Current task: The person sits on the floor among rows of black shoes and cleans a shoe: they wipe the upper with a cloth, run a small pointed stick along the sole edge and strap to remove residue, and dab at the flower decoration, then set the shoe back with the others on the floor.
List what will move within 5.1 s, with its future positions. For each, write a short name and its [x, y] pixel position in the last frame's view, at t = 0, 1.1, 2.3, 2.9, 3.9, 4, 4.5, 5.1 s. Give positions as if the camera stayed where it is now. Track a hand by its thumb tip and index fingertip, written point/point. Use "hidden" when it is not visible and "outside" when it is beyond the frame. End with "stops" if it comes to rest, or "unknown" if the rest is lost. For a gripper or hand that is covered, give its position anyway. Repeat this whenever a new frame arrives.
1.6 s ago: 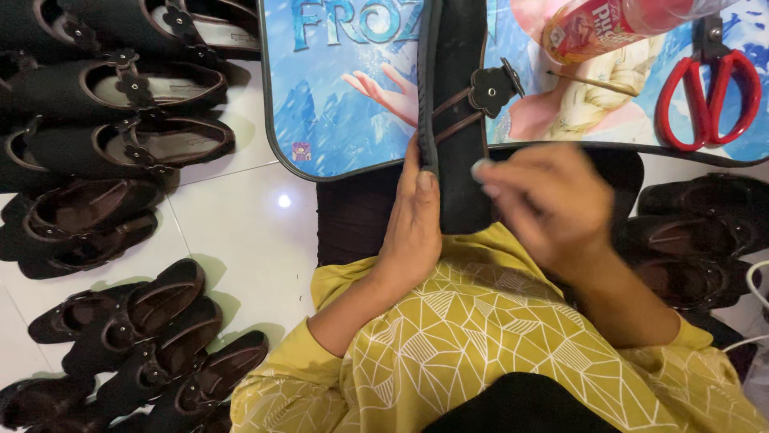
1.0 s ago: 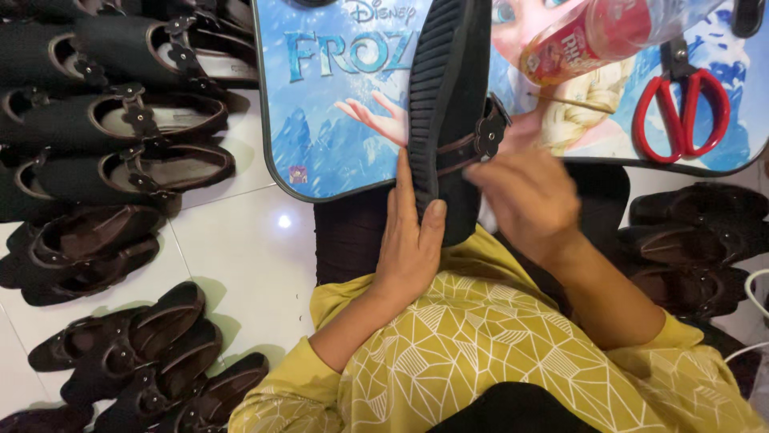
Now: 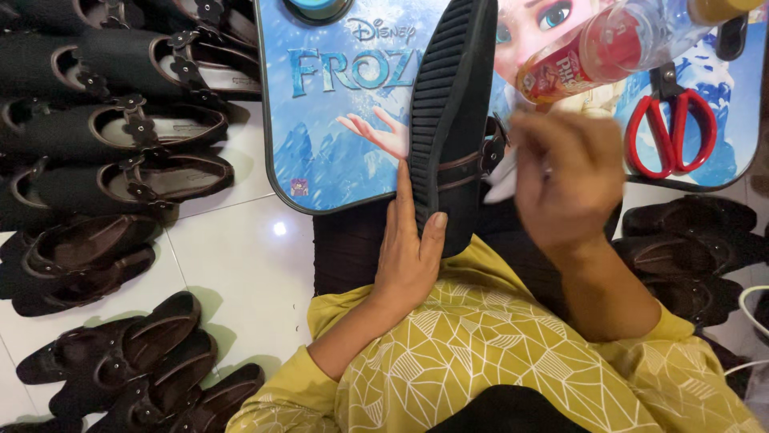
black shoe with flower strap: [453, 126] [406, 144] [390, 137] [391, 139] [405, 187] [403, 187] stops
grey-white cloth: [502, 178] hidden hidden hidden [457, 66] [455, 61] [423, 66] [421, 88]
plastic bottle with red label: [610, 46] [620, 31] [605, 49] [608, 22] [632, 13] stops
left hand: [442, 213]/[395, 164] [391, 206]/[387, 171] [336, 202]/[408, 230] [366, 210]/[406, 244] [327, 219]/[386, 218] [330, 221]/[387, 227] stops
right hand: [510, 140]/[508, 131] [738, 13]/outside [609, 80]/[620, 56] [620, 87]/[640, 61] [459, 76]/[457, 61] [448, 85]/[445, 70] [416, 85]/[414, 74] [428, 83]/[428, 75]

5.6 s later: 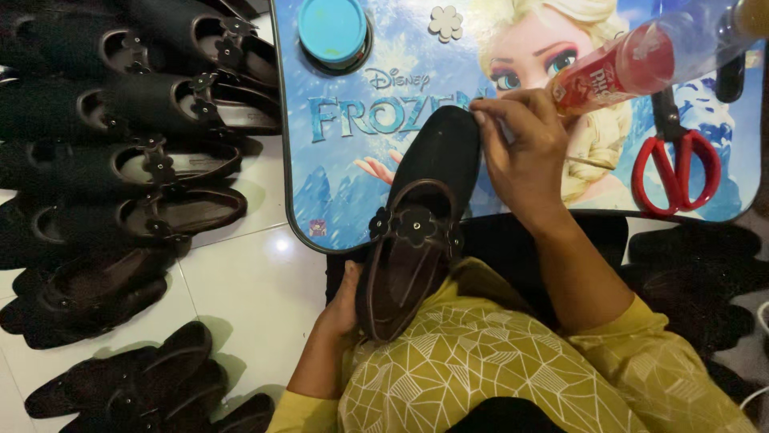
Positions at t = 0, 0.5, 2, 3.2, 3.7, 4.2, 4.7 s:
black shoe with flower strap: [418, 220] [418, 220] [421, 189] [425, 186] [426, 185] [439, 168] [449, 180]
grey-white cloth: [476, 106] [463, 106] [525, 167] stops
small pointed wooden stick: [586, 161] [586, 161] hidden [449, 252] [466, 253] [484, 255] [504, 256]
left hand: [345, 258]/[402, 261] [343, 260]/[408, 261] [395, 268]/[447, 224] [392, 246]/[453, 218] [410, 259]/[455, 231] [405, 244]/[410, 220] [427, 245]/[404, 190]
right hand: [477, 120]/[475, 110] [463, 124]/[463, 115] [573, 172]/[579, 153] [475, 253]/[463, 248] [515, 292]/[514, 276] [536, 257]/[529, 241] [518, 263]/[523, 257]

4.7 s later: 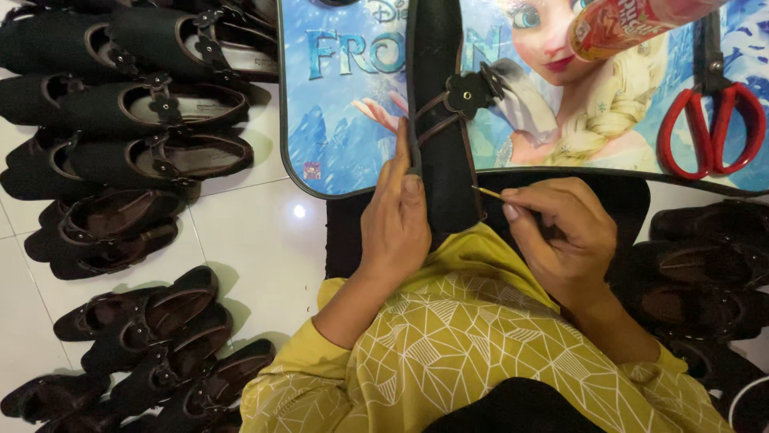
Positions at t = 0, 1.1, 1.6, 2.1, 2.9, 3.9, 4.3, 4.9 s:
black shoe with flower strap: [441, 108] [465, 92] stops
small pointed wooden stick: [495, 195] [495, 142] [496, 149] [497, 146] [506, 145] [501, 146] [497, 151] [494, 156]
left hand: [412, 175]/[396, 122] [469, 190]/[418, 123] stops
right hand: [511, 204]/[515, 195] [515, 155]/[514, 141] [515, 157]/[510, 149] [507, 162]/[514, 149] [513, 160]/[523, 150] [509, 162]/[516, 151] [512, 161]/[507, 153] [500, 171]/[505, 162]

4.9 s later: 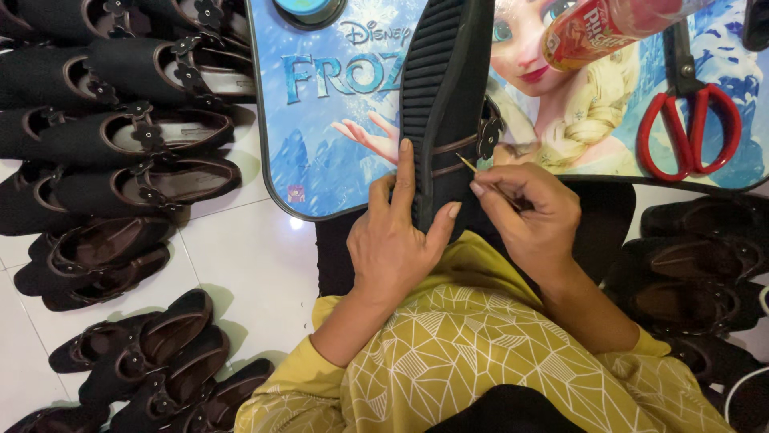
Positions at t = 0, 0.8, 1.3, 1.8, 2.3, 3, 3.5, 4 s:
left hand: [456, 210]/[402, 145] [456, 210]/[402, 145] [457, 209]/[403, 145] [457, 209]/[403, 144] [456, 210]/[403, 144] [452, 210]/[402, 146] [442, 205]/[402, 145] [471, 227]/[400, 142]
right hand: [482, 184]/[487, 176] [490, 175]/[483, 172] [497, 178]/[501, 161] [487, 176]/[488, 167] [483, 176]/[489, 168] stops

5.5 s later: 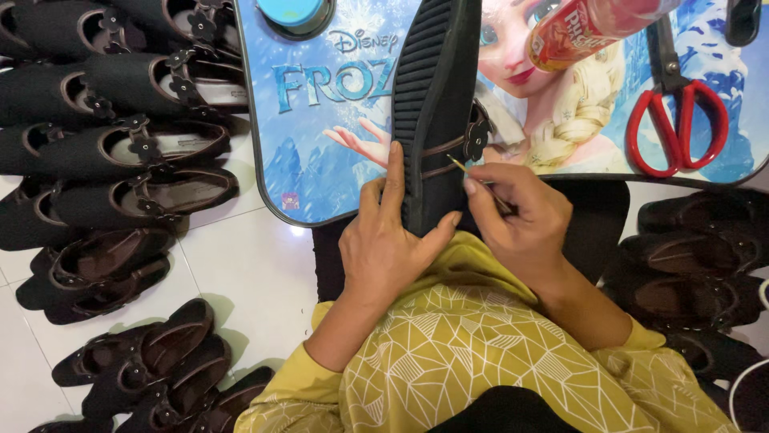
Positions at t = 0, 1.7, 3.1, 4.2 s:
black shoe with flower strap: [435, 118] [410, 130] [391, 166] [388, 167]
small pointed wooden stick: [467, 172] hidden [447, 135] [450, 139]
left hand: [456, 219]/[390, 143] [402, 209]/[372, 148] [332, 206]/[340, 170] [330, 207]/[338, 169]

